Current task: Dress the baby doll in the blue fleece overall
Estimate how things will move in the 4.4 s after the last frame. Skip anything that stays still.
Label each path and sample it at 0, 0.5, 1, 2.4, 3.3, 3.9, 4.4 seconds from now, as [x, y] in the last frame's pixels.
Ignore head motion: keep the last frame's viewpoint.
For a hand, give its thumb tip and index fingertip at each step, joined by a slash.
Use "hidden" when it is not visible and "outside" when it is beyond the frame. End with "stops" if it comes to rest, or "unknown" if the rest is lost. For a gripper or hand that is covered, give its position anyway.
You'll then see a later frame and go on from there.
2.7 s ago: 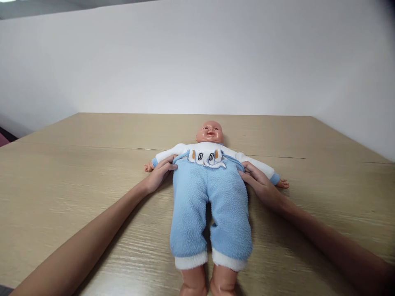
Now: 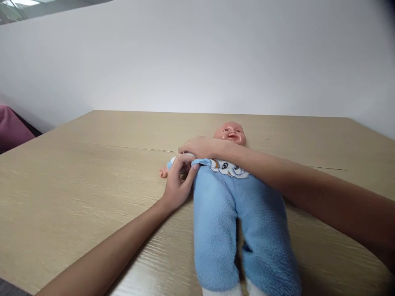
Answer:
baby doll in white top: [230, 144] [227, 152] [231, 150] [233, 146] [229, 150] [231, 148] [236, 147]
blue fleece overall: [238, 210] [238, 213] [237, 212] [235, 205] [234, 208] [230, 206] [233, 208]
left hand: [198, 164]/[197, 164] [194, 180]/[198, 175] [189, 154]/[185, 159] [216, 149]/[211, 148] unknown
right hand: [187, 161]/[184, 160] [210, 152]/[196, 146] [205, 160]/[213, 164] [223, 150]/[228, 150] [273, 178]/[273, 167] [306, 197]/[307, 182] [269, 166]/[272, 158]

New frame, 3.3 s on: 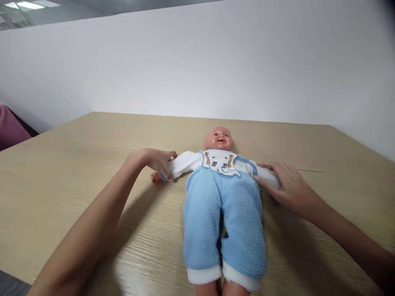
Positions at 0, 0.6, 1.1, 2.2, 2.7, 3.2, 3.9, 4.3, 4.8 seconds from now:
blue fleece overall: [222, 206] [219, 204] [220, 205] [216, 205] stops
right hand: [256, 178]/[257, 169] [284, 195]/[287, 183] [250, 167]/[255, 160] unknown

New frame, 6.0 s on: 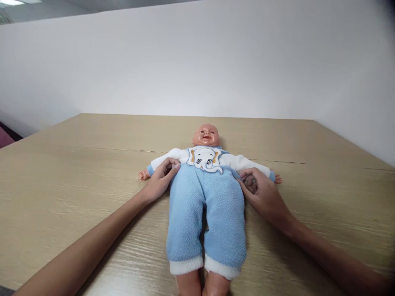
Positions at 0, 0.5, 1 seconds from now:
left hand: [180, 165]/[178, 168] [239, 172]/[237, 158] [240, 165]/[239, 156]
right hand: [239, 179]/[242, 179] [262, 185]/[267, 176] [252, 188]/[252, 172]

